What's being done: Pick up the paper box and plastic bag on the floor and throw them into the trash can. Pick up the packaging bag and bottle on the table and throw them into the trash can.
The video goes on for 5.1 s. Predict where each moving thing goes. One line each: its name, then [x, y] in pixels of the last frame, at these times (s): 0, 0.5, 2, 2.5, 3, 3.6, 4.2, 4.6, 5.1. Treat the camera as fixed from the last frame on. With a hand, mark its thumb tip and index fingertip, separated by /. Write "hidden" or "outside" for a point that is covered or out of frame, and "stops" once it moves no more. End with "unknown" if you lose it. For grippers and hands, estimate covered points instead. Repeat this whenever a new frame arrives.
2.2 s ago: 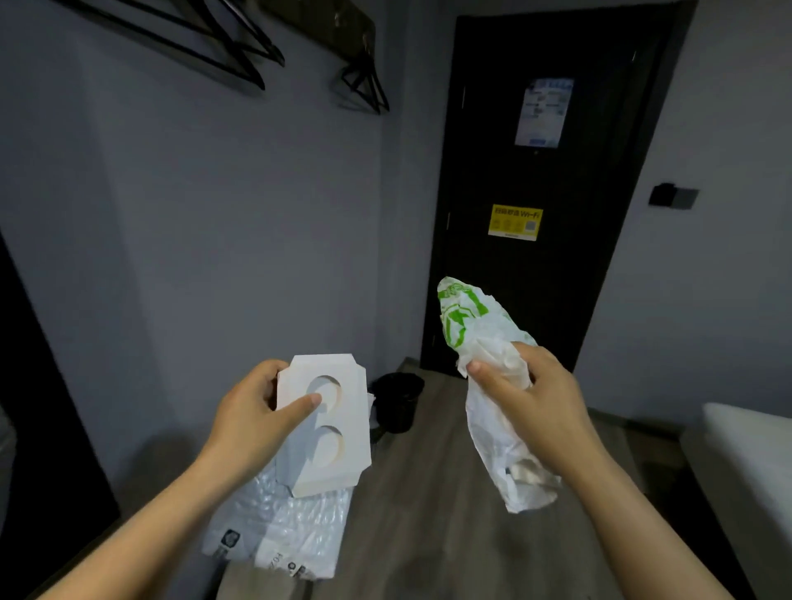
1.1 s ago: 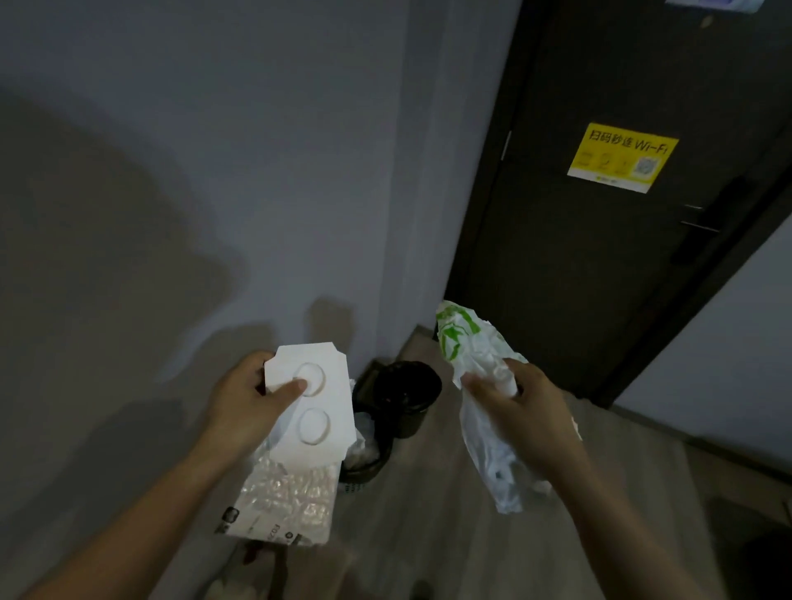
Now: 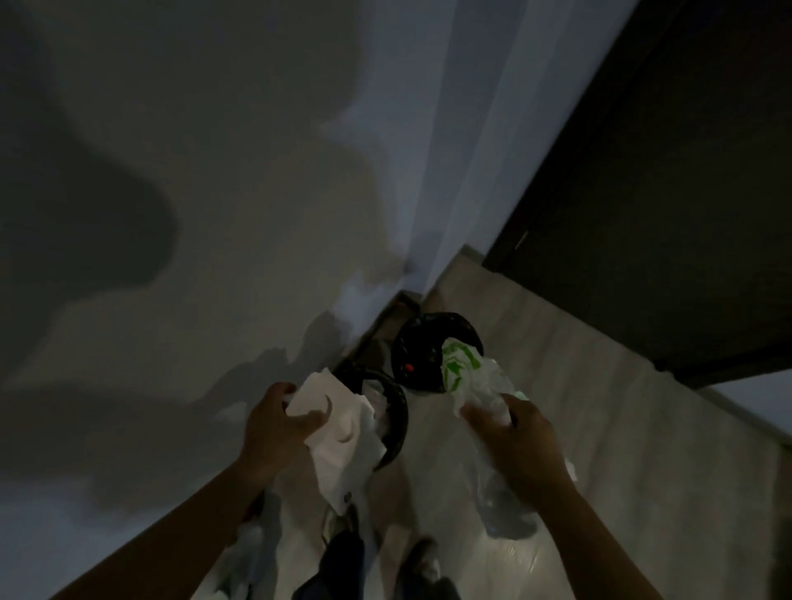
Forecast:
white paper box with clear plastic wrap: [338, 433] [362, 415] hidden hidden hidden hidden hidden hidden hidden
white plastic bag with green print: [489, 427] [463, 417] [360, 436] [364, 436] [364, 436] hidden hidden hidden hidden
left hand: [326, 412]/[298, 391] [356, 403]/[331, 400] [308, 455]/[301, 446] [309, 457]/[302, 440] outside/[217, 583] unknown
right hand: [466, 405]/[473, 411] [437, 390]/[449, 397] [354, 438]/[357, 417] [356, 430]/[352, 406] [294, 502]/[273, 480] unknown

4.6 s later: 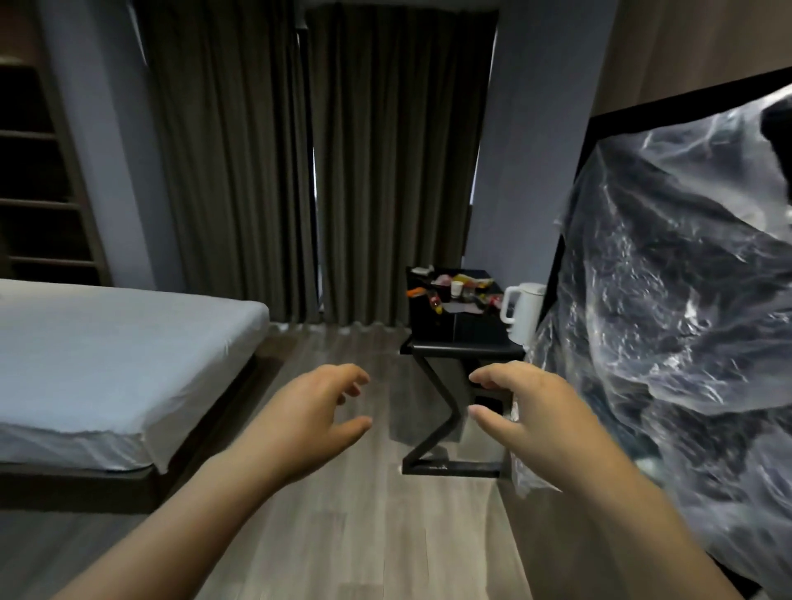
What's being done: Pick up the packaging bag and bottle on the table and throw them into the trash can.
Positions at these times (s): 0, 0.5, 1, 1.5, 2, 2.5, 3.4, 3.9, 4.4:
left hand: [377, 418]/[376, 374] [377, 328]/[377, 308] [353, 282]/[355, 268] [367, 262]/[369, 253] [378, 255]/[379, 249] [380, 251]/[382, 248] [411, 269]/[413, 269] [417, 281]/[424, 280] [418, 289]/[429, 286]
right hand: [468, 405]/[463, 372] [429, 319]/[428, 303] [391, 276]/[393, 268] [401, 258]/[404, 251] [406, 257]/[410, 253] [405, 254]/[409, 253] [433, 278]/[436, 279] [429, 287]/[439, 289] [428, 296]/[436, 298]

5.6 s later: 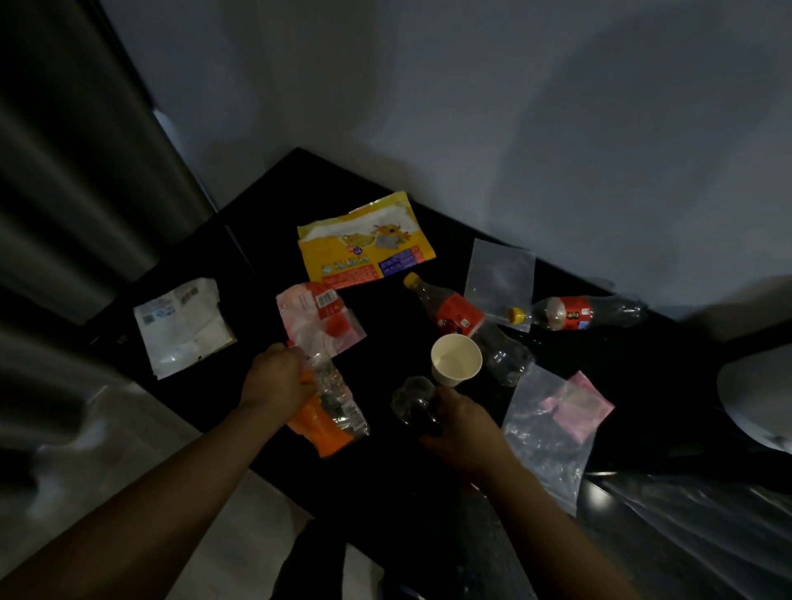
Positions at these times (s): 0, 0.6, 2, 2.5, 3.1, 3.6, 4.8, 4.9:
orange and clear snack packet: [324, 408] [325, 356] [449, 422] outside outside outside hidden hidden
red and pink snack packet: [319, 318] [339, 317] [495, 386] outside hidden hidden hidden hidden
clear bottle with red label and yellow cap: [448, 439] [408, 411] [558, 579] outside hidden hidden hidden hidden
left hand: [311, 385]/[304, 368] [319, 326]/[297, 271] [470, 420]/[473, 374] outside unknown
right hand: [424, 433]/[426, 394] [377, 387]/[391, 359] [540, 527]/[595, 496] unknown

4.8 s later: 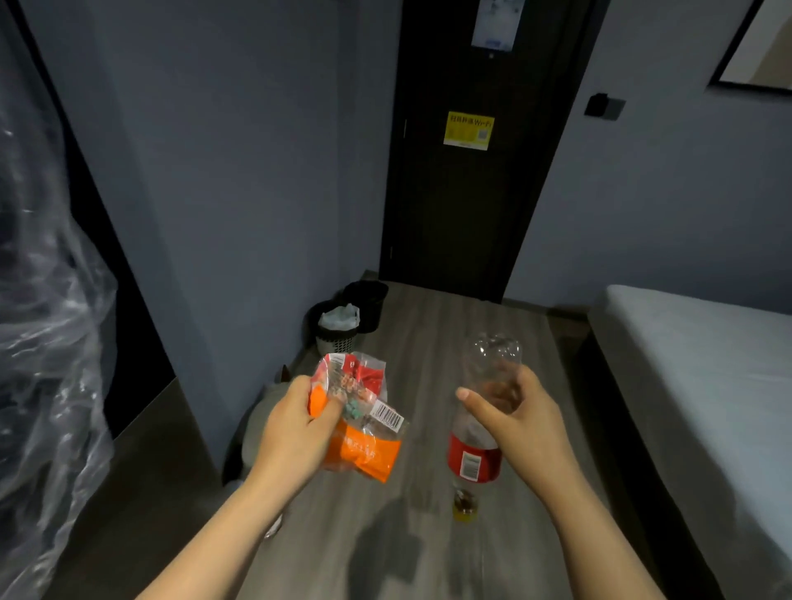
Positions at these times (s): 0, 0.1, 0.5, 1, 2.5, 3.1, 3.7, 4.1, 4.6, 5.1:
orange and clear snack packet: [360, 430] [358, 411] [359, 345] [355, 314] [336, 304] [322, 311] stops
red and pink snack packet: [360, 372] [358, 357] [359, 305] [353, 281] [335, 286] [326, 295] [326, 295] [326, 295] [326, 295] hidden
clear bottle with red label and yellow cap: [479, 430] [470, 390] [461, 284] [439, 240] [380, 214] [373, 234] [369, 259] hidden hidden hidden
left hand: [336, 392]/[326, 403] [341, 362]/[333, 370] [364, 286]/[363, 286] [361, 253]/[360, 253] [337, 239]/[332, 243] [338, 259]/[334, 262] [346, 264]/[343, 266] [348, 249]/[343, 251] [347, 230]/[343, 232] [345, 233]/[334, 236]
right hand: [458, 394]/[486, 369] [453, 359]/[477, 341] [452, 269]/[464, 261] [433, 230]/[445, 223] [380, 215]/[384, 206] [371, 235]/[376, 229] [371, 257]/[374, 256] [373, 251]/[372, 251] [360, 221]/[354, 222] [344, 218]/[332, 220]

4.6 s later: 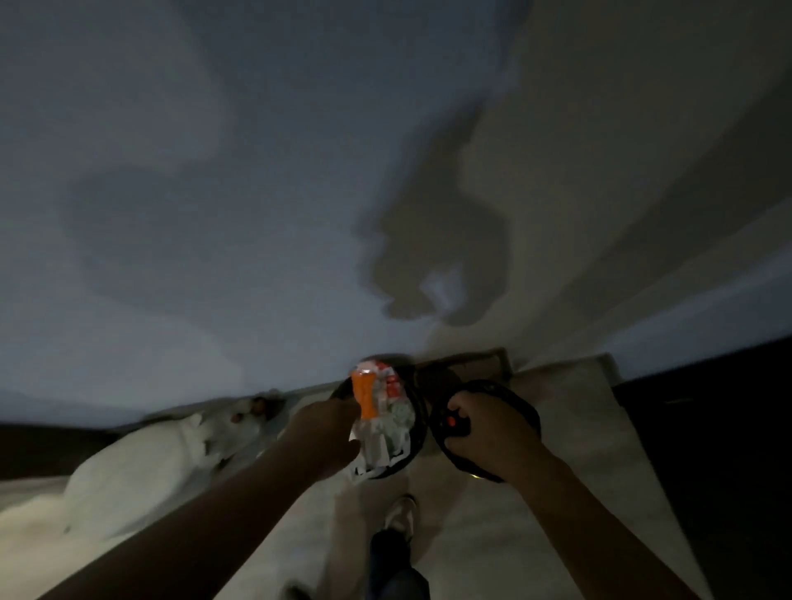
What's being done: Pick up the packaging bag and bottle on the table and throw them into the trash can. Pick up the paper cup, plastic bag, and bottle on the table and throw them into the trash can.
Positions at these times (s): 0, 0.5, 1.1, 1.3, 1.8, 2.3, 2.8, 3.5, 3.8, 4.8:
left hand: [359, 433]/[360, 417] outside unknown
right hand: [445, 436]/[448, 405] [32, 590]/[34, 528] unknown

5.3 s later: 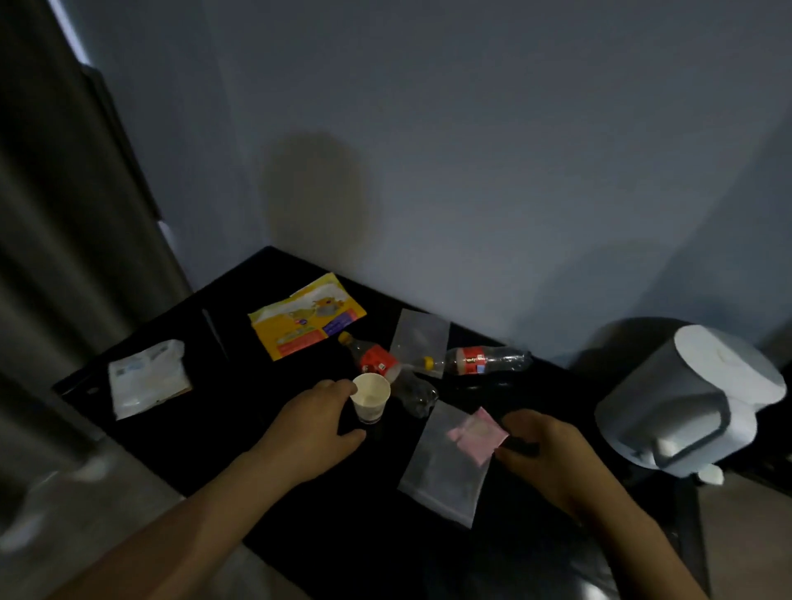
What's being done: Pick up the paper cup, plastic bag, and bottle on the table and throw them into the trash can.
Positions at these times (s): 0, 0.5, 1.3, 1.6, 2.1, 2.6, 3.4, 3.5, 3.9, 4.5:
white paper cup: [370, 397] [371, 396] [407, 429] [452, 442] [471, 445] [478, 451] [460, 452] [455, 450] stops
clear zip bag with pink wrapper: [450, 460] [450, 460] [450, 460] [450, 460] [450, 460] [456, 472] stops
clear bottle with red label and yellow cap: [387, 371] [387, 371] [387, 371] [387, 371] [387, 371] [387, 371] [387, 371] [387, 371] [380, 366] [324, 405]
left hand: [369, 428]/[360, 386] [378, 418]/[367, 368] [422, 430]/[416, 402] [467, 440]/[460, 412] [489, 449]/[483, 395] [485, 461]/[504, 416] [470, 468]/[471, 423] [473, 463]/[464, 404] [448, 374]/[438, 365] [413, 368]/[406, 356]
right hand: [493, 451]/[494, 416] [460, 451]/[469, 423] [496, 424]/[499, 405] [523, 432]/[525, 415] [545, 437]/[547, 420] [555, 446]/[557, 430] [545, 447]/[547, 431] [539, 444]/[540, 429] [521, 429]/[523, 415] [516, 431]/[518, 418]

